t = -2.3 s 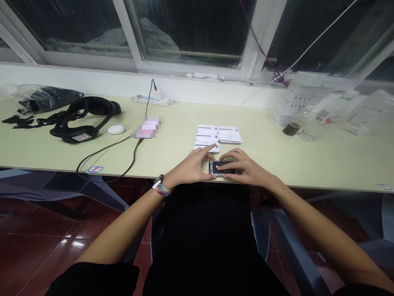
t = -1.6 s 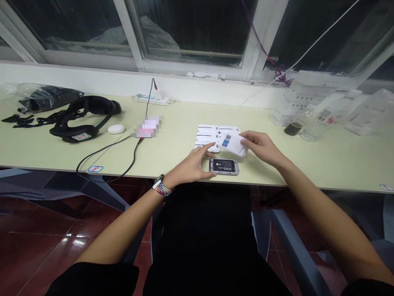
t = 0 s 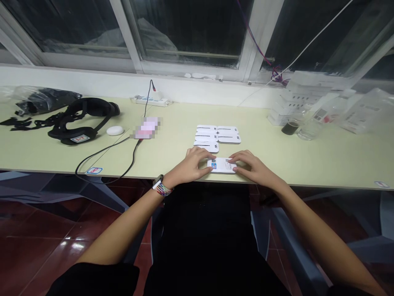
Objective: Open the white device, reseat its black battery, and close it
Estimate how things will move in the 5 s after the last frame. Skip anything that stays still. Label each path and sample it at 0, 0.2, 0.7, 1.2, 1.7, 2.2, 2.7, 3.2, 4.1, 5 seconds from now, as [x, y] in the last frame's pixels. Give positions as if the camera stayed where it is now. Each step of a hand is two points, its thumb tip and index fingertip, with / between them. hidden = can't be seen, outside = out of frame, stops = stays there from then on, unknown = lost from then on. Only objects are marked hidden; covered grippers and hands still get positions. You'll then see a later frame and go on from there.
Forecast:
white pocket device: [222, 166] [221, 166] [222, 163] [223, 165] [225, 168] [234, 133] [226, 124] [226, 125] [227, 131] [227, 130]
white pocket device: [228, 130] [228, 130] [228, 130] [228, 130] [228, 130] [228, 130] [228, 130] [225, 132] [227, 139] [228, 139]
white pocket device: [229, 139] [229, 139] [229, 139] [229, 139] [229, 139] [229, 139] [229, 139] [226, 140] [228, 149] [233, 157]
left hand: [214, 168]/[217, 160] [214, 169]/[217, 160] [212, 167]/[217, 153] [216, 166]/[213, 165] [213, 170]/[218, 170] [201, 162]/[209, 156] stops
right hand: [233, 168]/[228, 164] [233, 169]/[228, 165] [232, 168]/[228, 156] [233, 168]/[232, 168] [230, 176]/[227, 169] [233, 139]/[231, 134] [226, 125]/[222, 123] [221, 127]/[220, 126] [222, 135]/[220, 131] [235, 164]/[229, 156]

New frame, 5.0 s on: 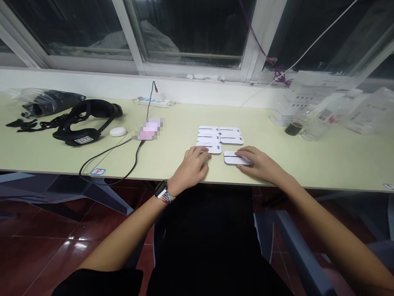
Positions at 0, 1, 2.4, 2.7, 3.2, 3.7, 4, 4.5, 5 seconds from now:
white pocket device: [238, 159] [222, 168] [220, 171] [221, 169] [223, 168] [223, 169] [219, 170] [223, 173] [224, 170]
white back cover with blue label: hidden [222, 168] [220, 166] [222, 159] [260, 153] stops
black battery: hidden hidden hidden [220, 168] [222, 167] [221, 167] [222, 166] [223, 163] [225, 161]
left hand: [205, 163]/[212, 160] [215, 176]/[220, 163] [217, 178]/[220, 164] [217, 177]/[221, 159] [218, 176]/[220, 156] [214, 176]/[218, 152] [213, 174]/[220, 153] [213, 175]/[218, 151] [216, 176]/[218, 151]
right hand: [238, 166]/[232, 157] [237, 174]/[231, 169] [238, 168]/[229, 170] [237, 162]/[232, 162] [266, 150]/[261, 149] [232, 163]/[230, 167] [215, 166]/[217, 170] [215, 168]/[218, 167] [220, 165]/[220, 163]

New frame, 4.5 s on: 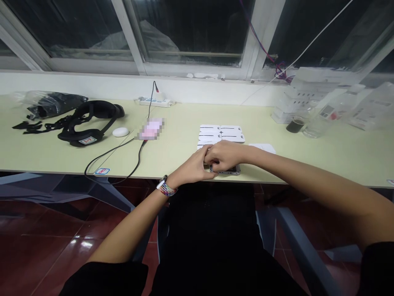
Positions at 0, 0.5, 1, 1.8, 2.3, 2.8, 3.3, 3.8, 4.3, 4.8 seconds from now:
black battery: [225, 161] [226, 158] [243, 161] [247, 164] [247, 164] [247, 164] [247, 163] [239, 159] [226, 164] [225, 165]
right hand: [217, 166]/[220, 165] [222, 163]/[222, 161] [251, 167]/[252, 153] [255, 170]/[255, 158] [255, 170]/[255, 158] [255, 170]/[255, 157] [255, 170]/[255, 156] [245, 163]/[243, 144] [218, 171]/[215, 155] [246, 159]/[238, 150]

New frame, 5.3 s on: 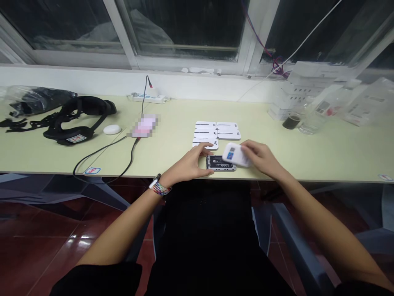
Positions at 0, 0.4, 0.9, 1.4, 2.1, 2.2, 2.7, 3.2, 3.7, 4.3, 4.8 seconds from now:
white pocket device: [221, 164] [221, 163] [221, 163] [221, 163] [221, 163] [222, 163] [223, 160] [226, 162] [227, 158] [226, 121] [226, 119]
white back cover with blue label: [236, 155] [221, 162] [220, 162] [221, 162] [221, 163] [222, 163] [223, 163] hidden hidden hidden hidden
left hand: [214, 172]/[214, 147] [212, 170]/[214, 156] [213, 170]/[214, 159] [213, 169]/[215, 159] [211, 165]/[214, 159] [211, 165]/[214, 159] [214, 160]/[213, 158] [216, 165]/[215, 164] [205, 156]/[210, 148] [203, 159]/[209, 150] [204, 159]/[209, 151]
right hand: [242, 147]/[238, 152] [219, 153]/[219, 157] [230, 170]/[222, 158] [230, 168]/[223, 158] [230, 166]/[223, 159] [230, 167]/[223, 158] [232, 161]/[229, 160] [236, 166]/[227, 160] [229, 162]/[224, 154] [227, 122]/[222, 120] [222, 120]/[219, 116]

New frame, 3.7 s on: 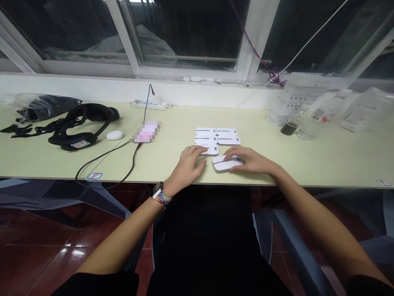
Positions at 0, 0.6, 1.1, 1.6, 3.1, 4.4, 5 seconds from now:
white pocket device: [227, 132] [227, 132] [227, 132] [227, 134] [230, 141] stops
white pocket device: [228, 141] [228, 141] [228, 141] [228, 142] [231, 151] stops
white pocket device: [227, 164] [226, 127] [226, 125] [226, 126] [227, 132] stops
white pocket device: [206, 150] [206, 150] [206, 150] [206, 150] [206, 150] [206, 150] [205, 164]
left hand: [206, 162]/[210, 154] [204, 165]/[209, 156] [204, 165]/[210, 156] [204, 164]/[209, 156] [210, 138]/[208, 133] [194, 137]/[199, 134] [202, 170]/[204, 163]
right hand: [229, 168]/[224, 160] [227, 128]/[222, 126] [222, 126]/[219, 122] [222, 127]/[218, 126] [223, 135]/[218, 133] [216, 143]/[211, 141] [216, 170]/[207, 165]

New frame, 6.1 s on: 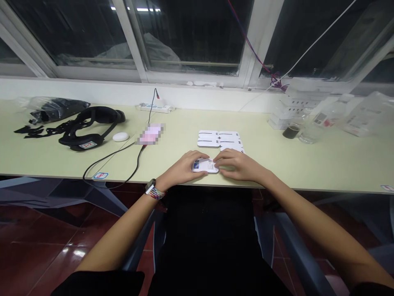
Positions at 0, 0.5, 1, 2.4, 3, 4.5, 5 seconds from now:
white back cover with blue label: [205, 165] [204, 165] [204, 165] [233, 145] [233, 150] [234, 148] hidden
left hand: [209, 173]/[211, 160] [206, 174]/[209, 157] [206, 174]/[208, 156] [208, 174]/[207, 149] [196, 173]/[200, 152] [197, 173]/[198, 145] [198, 173]/[200, 152]
right hand: [222, 170]/[214, 170] [217, 168]/[217, 173] [216, 168]/[214, 173] [244, 145]/[241, 142] [243, 153]/[241, 147] [199, 167]/[202, 166] [201, 159]/[202, 161]

